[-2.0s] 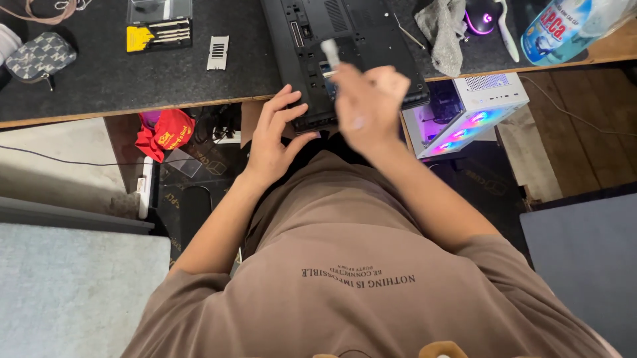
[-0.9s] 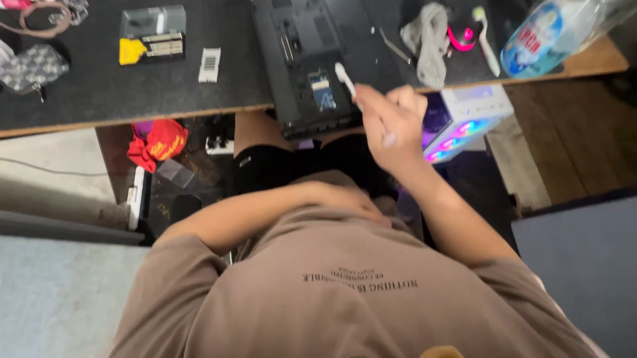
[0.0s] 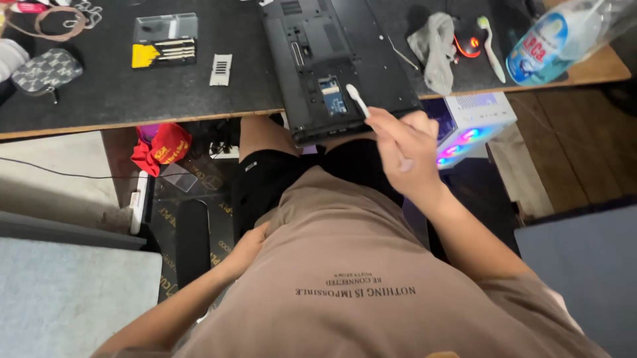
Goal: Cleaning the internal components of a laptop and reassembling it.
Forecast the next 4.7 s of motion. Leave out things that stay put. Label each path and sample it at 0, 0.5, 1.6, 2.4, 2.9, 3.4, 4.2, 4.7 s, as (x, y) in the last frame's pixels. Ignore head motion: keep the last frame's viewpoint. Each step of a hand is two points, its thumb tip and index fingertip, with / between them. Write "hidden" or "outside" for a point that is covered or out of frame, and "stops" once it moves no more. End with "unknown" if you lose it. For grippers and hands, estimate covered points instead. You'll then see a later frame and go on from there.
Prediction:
white and pink toothbrush: (374, 124) (372, 99) (336, 106) (332, 134) (279, 84) (286, 84) (279, 86) (280, 86)
gray cleaning cloth: (435, 52) (435, 52) (435, 52) (435, 52) (435, 52) (375, 82) (320, 78) (332, 83)
left hand: (283, 232)/(282, 236) (292, 213)/(282, 214) (289, 187)/(271, 199) (354, 213)/(349, 130) (290, 107)/(308, 101) (330, 137)/(307, 88) (329, 134)/(301, 88) (329, 135)/(302, 91)
right hand: (376, 118)/(363, 110) (378, 105)/(366, 96) (347, 112)/(332, 97) (333, 160)/(357, 139) (435, 44)/(467, 10) (390, 73)/(386, 53) (330, 86)/(320, 78) (333, 86)/(328, 80)

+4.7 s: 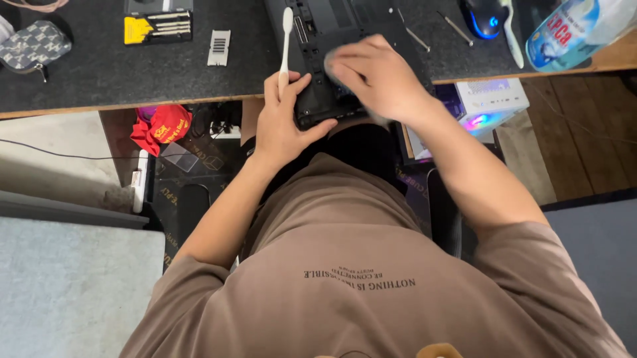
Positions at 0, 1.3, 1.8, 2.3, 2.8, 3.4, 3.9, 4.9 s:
gray cleaning cloth: (340, 68) (352, 95) (350, 94) (350, 90) (339, 91) (330, 112) (349, 48) (388, 66)
left hand: (333, 123)/(307, 77) (328, 126)/(306, 83) (330, 125)/(308, 82) (328, 127)/(307, 84) (329, 128)/(308, 85) (321, 128)/(300, 88) (325, 126)/(301, 88) (324, 124)/(296, 91)
right hand: (339, 72)/(333, 65) (338, 75)/(332, 61) (344, 75)/(336, 63) (343, 74)/(336, 60) (345, 61)/(345, 42) (326, 94)/(309, 85) (346, 45)/(336, 21) (366, 50)/(354, 32)

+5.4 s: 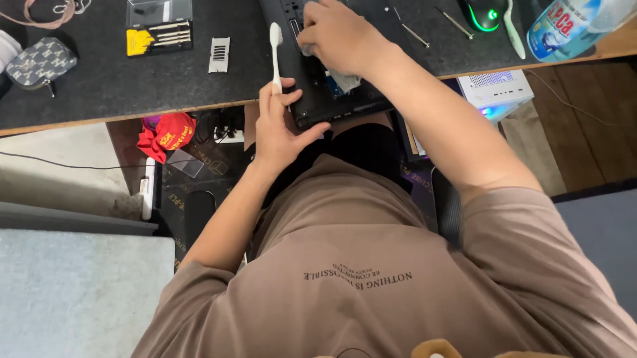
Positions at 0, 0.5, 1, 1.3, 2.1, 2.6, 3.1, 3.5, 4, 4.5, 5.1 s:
white and pink toothbrush: (277, 83) (282, 83) (280, 83) (280, 81) (283, 86) (272, 90) (253, 92) (349, 87) (451, 23) (437, 21) (436, 26)
gray cleaning cloth: (342, 80) (353, 77) (356, 75) (380, 108) (366, 61) (424, 112) (447, 52) (467, 71) stops
small vented laptop cover: (219, 55) (219, 55) (219, 55) (219, 55) (219, 55) (219, 55) (219, 55) (219, 55) (219, 55) (226, 58) (338, 57)
black laptop: (338, 45) (344, 46) (340, 45) (341, 47) (340, 46) (342, 51) (347, 54) stops
left hand: (328, 128)/(300, 95) (327, 128)/(301, 95) (326, 127)/(301, 95) (325, 129)/(300, 95) (327, 132)/(302, 100) (327, 131)/(291, 97) (305, 141)/(280, 93) (386, 173)/(377, 87) (241, 80)/(202, 61) (217, 79)/(200, 47) (297, 75)/(303, 36)
right hand: (314, 48)/(309, 50) (318, 50)/(310, 50) (346, 46)/(331, 43) (370, 76)/(357, 73) (360, 36)/(348, 25) (395, 102)/(378, 96) (423, 68)/(437, 40) (375, 114)/(368, 89) (456, 24)/(456, 17) (457, 18)/(460, 8) (365, 51)/(355, 27)

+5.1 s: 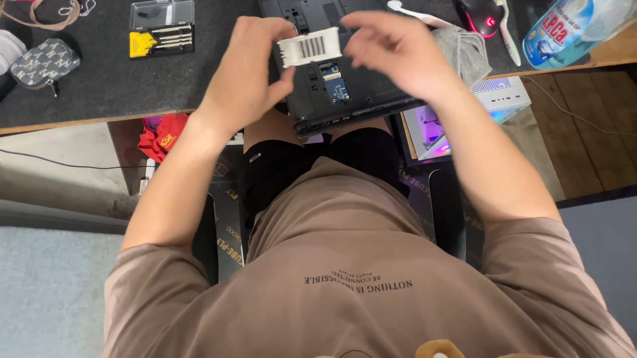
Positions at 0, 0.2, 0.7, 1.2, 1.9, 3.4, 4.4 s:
small vented laptop cover: (310, 48) (323, 55) (338, 62) (326, 67) (326, 73) (334, 77) (336, 90)
left hand: (289, 71)/(293, 32) (300, 78)/(303, 30) (305, 67)/(313, 53) (311, 57)/(316, 54) (323, 48)/(322, 50) (327, 63)/(324, 53) (343, 102)/(329, 71)
right hand: (357, 47)/(345, 23) (343, 63)/(335, 55) (357, 71)/(353, 62) (356, 89)/(342, 76) (334, 54)/(327, 39) (340, 61)/(333, 50) (345, 94)/(340, 78)

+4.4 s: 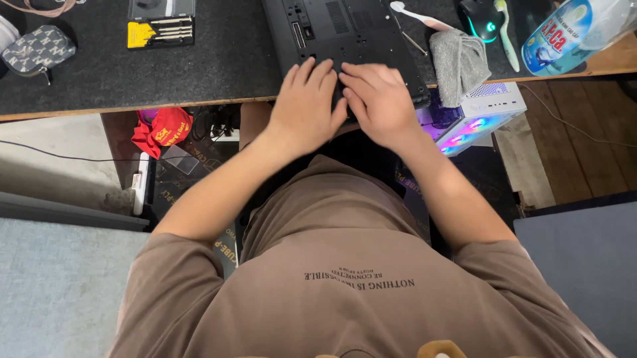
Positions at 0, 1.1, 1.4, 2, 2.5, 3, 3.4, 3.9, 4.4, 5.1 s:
gray cleaning cloth: (459, 64) (459, 64) (476, 55) (451, 43) stops
small vented laptop cover: (338, 87) (323, 84) stops
black laptop: (343, 48) (341, 42) (337, 44) (340, 47) (333, 60) stops
thin metal precision screwdriver: (414, 43) (409, 40) (405, 39) (360, 8) (330, 39) (325, 42) (323, 47) (323, 46) (322, 54) (320, 57)
left hand: (344, 100)/(331, 68) (311, 128)/(321, 78) (311, 129)/(320, 78) (312, 133)/(323, 85) stops
right hand: (347, 92)/(342, 76) (418, 47)/(422, 41) (416, 43)/(425, 32) (377, 6)/(376, 7) (333, 17)/(334, 23) (324, 26)/(328, 33) (322, 29)/(324, 33) (327, 26)/(326, 31) (321, 32)/(326, 38) (299, 27)/(314, 33)

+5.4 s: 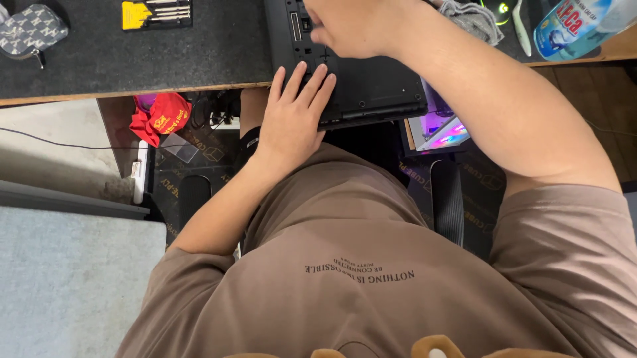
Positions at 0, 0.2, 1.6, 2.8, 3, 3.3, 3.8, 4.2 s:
thin metal precision screwdriver: (325, 50) (326, 51) hidden (327, 57) (327, 55) (328, 56) (326, 60) (325, 63)
right hand: (318, 31)/(327, 26) (314, 41)/(334, 37) (319, 48)/(327, 37) (318, 45)/(337, 35) (318, 41)/(337, 34) (321, 43)/(341, 36) (321, 46)/(337, 37) (320, 48)/(337, 41)

